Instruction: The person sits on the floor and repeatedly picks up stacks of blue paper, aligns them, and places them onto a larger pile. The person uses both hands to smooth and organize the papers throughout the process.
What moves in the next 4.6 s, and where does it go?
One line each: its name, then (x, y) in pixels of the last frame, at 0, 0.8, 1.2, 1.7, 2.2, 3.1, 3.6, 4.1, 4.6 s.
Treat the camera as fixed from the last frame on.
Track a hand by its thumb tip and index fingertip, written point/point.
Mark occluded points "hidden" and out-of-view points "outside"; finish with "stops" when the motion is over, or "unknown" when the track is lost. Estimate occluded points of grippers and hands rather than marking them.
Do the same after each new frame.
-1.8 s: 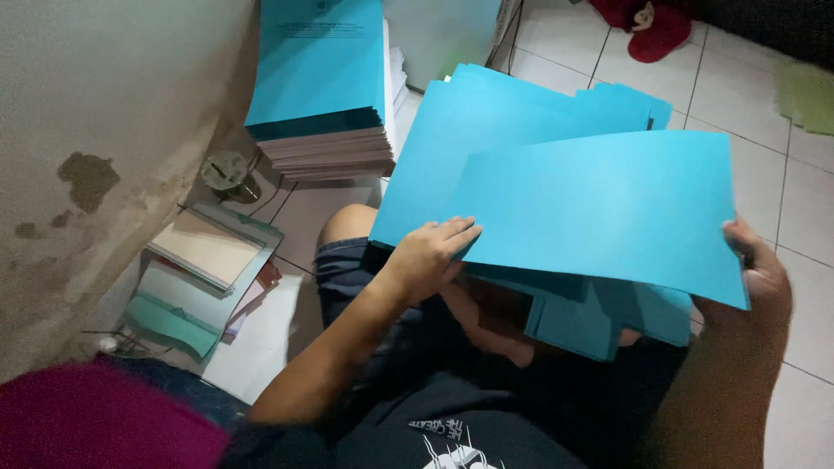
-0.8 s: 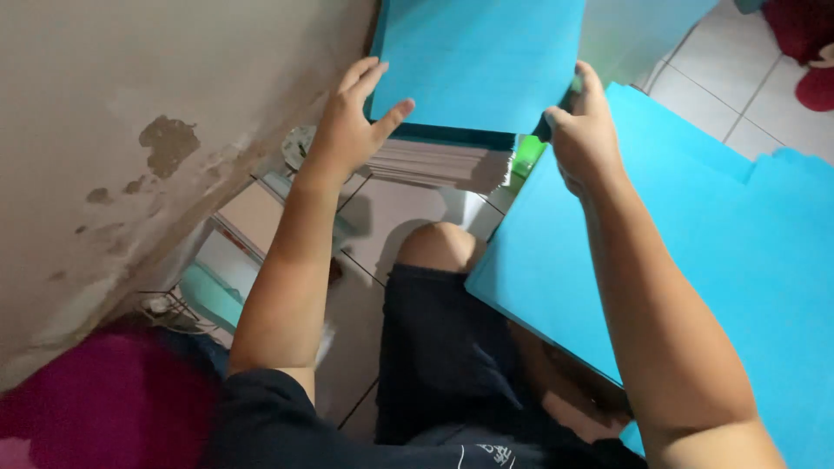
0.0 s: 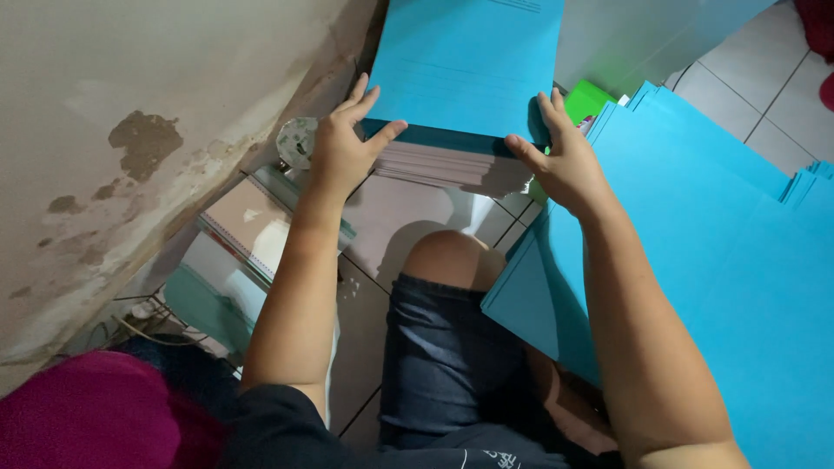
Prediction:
blue paper folder: (469, 55) (507, 81) stops
blue paper folder: (710, 261) (710, 261) (684, 289) (684, 294) (676, 303) (692, 302) (687, 299) (684, 290) (682, 285)
left hand: (403, 125)/(378, 87) (490, 206)/(489, 178) (682, 466)/(730, 414) (657, 468)/(725, 408) (648, 459)/(727, 408) (688, 458)/(691, 434) (714, 440)/(702, 427) (701, 445)/(724, 420) (685, 460)/(721, 415)
right hand: (508, 136)/(543, 92) (595, 238)/(645, 166) outside/(740, 451) outside/(732, 456) outside/(734, 463) outside outside (704, 430)/(741, 396) (738, 424)/(795, 403)

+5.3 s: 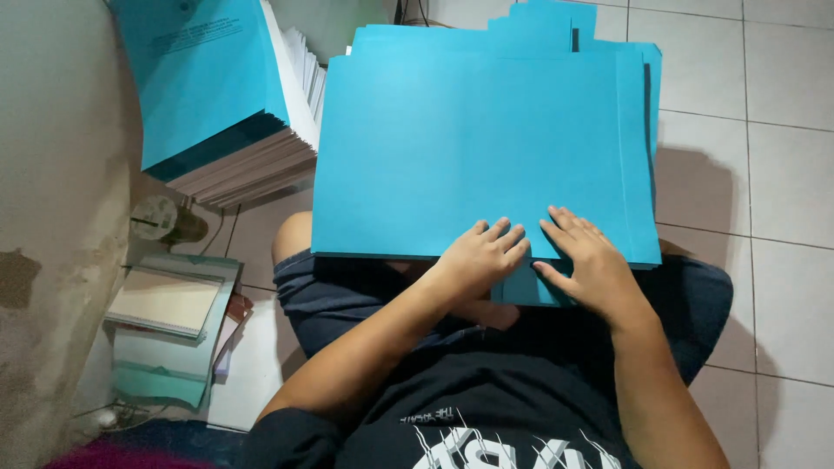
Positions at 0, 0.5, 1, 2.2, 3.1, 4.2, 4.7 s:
blue paper folder: (485, 154) (467, 129) (460, 136) (444, 151) (445, 148) (449, 138) (582, 218)
left hand: (521, 292)/(528, 239) (484, 218)/(503, 198) (483, 234)/(506, 223) (534, 250)/(558, 224) (536, 267)/(580, 229) (543, 262)/(573, 223) (508, 294)/(545, 304)
right hand: (539, 267)/(540, 223) (541, 233)/(516, 196) (512, 212)/(529, 175) (576, 248)/(605, 202) (570, 203)/(582, 162) (563, 169)/(576, 131) (696, 219)/(689, 202)

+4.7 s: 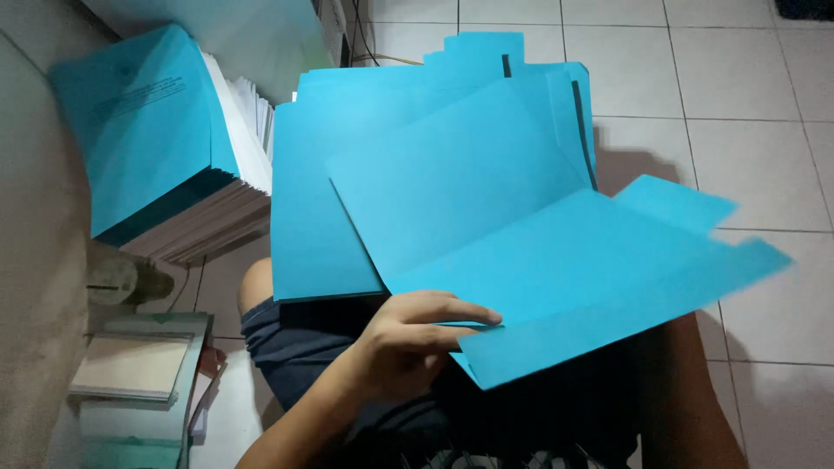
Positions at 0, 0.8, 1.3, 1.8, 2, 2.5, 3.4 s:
blue paper folder: (521, 241) (435, 164) (446, 165) (442, 177) (445, 179) stops
left hand: (442, 333)/(476, 340) (362, 177)/(318, 145) (396, 129)/(377, 98) (400, 118)/(374, 105) (416, 147)/(406, 120) (429, 148)/(408, 114) (405, 169)/(392, 134)
right hand: (636, 226)/(629, 209) (530, 175)/(544, 140) (437, 203)/(430, 165) (436, 217)/(434, 169) (430, 213)/(430, 168) (434, 153)/(448, 115) (411, 164)/(400, 134)

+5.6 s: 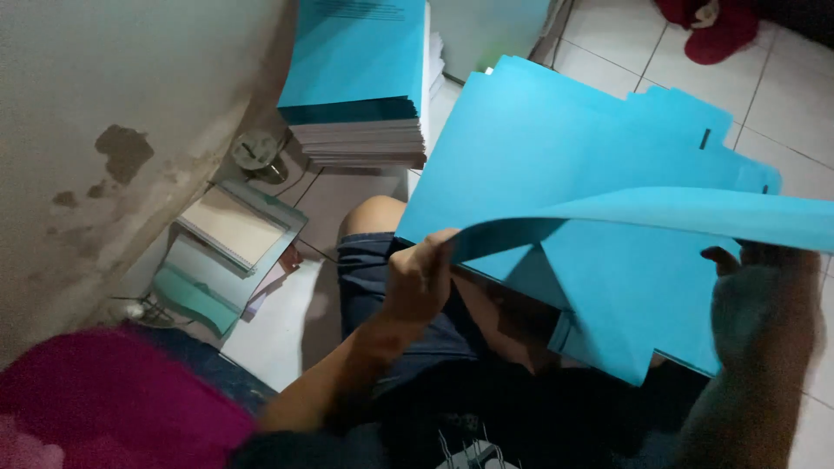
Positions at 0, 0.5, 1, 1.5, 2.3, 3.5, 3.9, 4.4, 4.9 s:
blue paper folder: (639, 215) (381, 54) (350, 38) (350, 41) (370, 52) stops
blue paper folder: (573, 163) (573, 163) (573, 163) (573, 163) (580, 202) (580, 185) (601, 184) (609, 232) (614, 236)
stack of unfolded blue folder sheets: (586, 189) (586, 189) (586, 189) (586, 189) (581, 216) (572, 187) (585, 184) (578, 239) (584, 241)
left hand: (450, 247)/(462, 232) (304, 85)/(264, 44) (312, 101)/(291, 81) (314, 97)/(293, 81) (439, 202)/(426, 197) (451, 171)/(440, 166) (451, 173)/(438, 167) (422, 227)/(416, 212) (424, 230)/(414, 216)
right hand: (780, 246)/(772, 208) (462, 112)/(459, 59) (390, 87)/(408, 71) (383, 98)/(408, 67) (699, 295)/(705, 293) (697, 236)/(714, 237) (699, 237)/(701, 234) (689, 315)/(702, 307) (693, 311)/(708, 309)

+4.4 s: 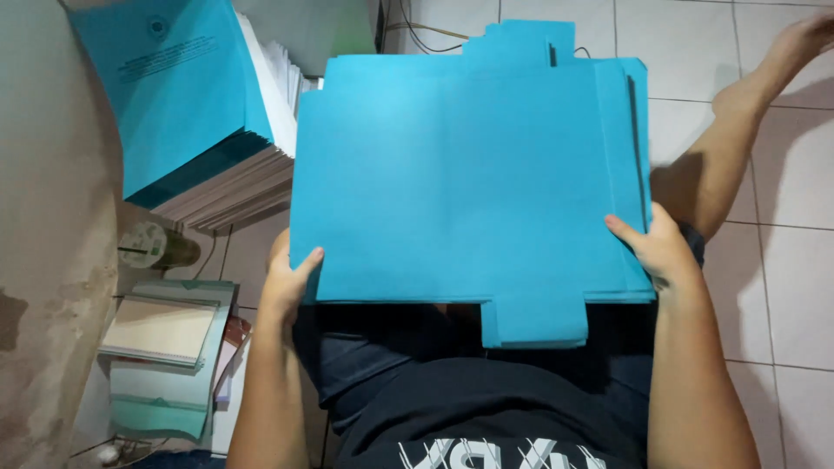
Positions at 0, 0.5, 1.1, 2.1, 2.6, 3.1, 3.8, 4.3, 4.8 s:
left hand: (319, 249)/(313, 234) (323, 250)/(316, 238) (318, 243)/(300, 226) (313, 233)/(286, 219) (499, 275)/(499, 252) (515, 286)/(516, 242) (505, 284)/(520, 248) (515, 291)/(519, 244) (510, 277)/(528, 249)
right hand: (609, 216)/(622, 200) (611, 210)/(628, 200) (552, 264)/(568, 209) (495, 340)/(467, 254) (552, 258)/(561, 258) (550, 264)/(566, 221) (542, 294)/(538, 242) (548, 291)/(542, 273) (546, 286)/(542, 256)

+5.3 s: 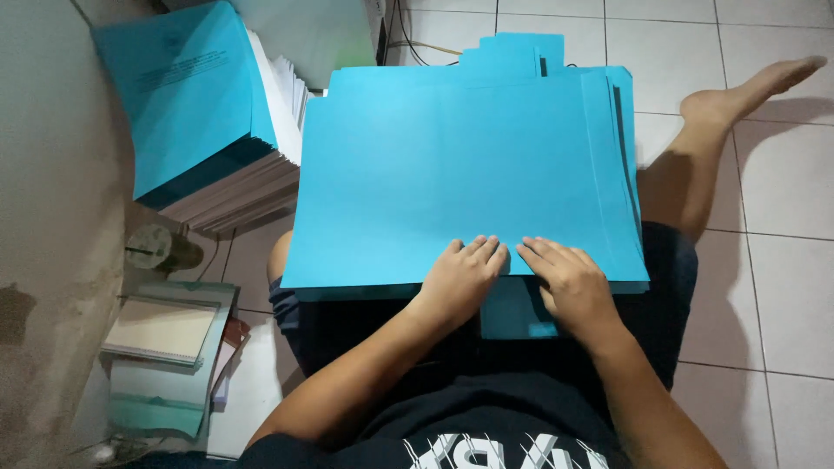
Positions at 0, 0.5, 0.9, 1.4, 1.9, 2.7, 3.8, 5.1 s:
blue paper folder: (456, 180) (433, 163) (431, 171) (417, 171) (401, 170) (401, 171) (403, 176) (447, 192)
left hand: (488, 269)/(507, 248) (449, 257)/(462, 233) (468, 268)/(492, 235) (509, 274)/(533, 244) (511, 280)/(534, 252) (511, 278)/(533, 252) (511, 277)/(534, 249) (378, 189)/(331, 149)
right hand: (547, 277)/(520, 250) (518, 269)/(493, 238) (571, 256)/(576, 226) (581, 258)/(578, 219) (540, 254)/(544, 212) (535, 229)/(545, 190) (525, 117)/(540, 84) (552, 179)/(560, 147)

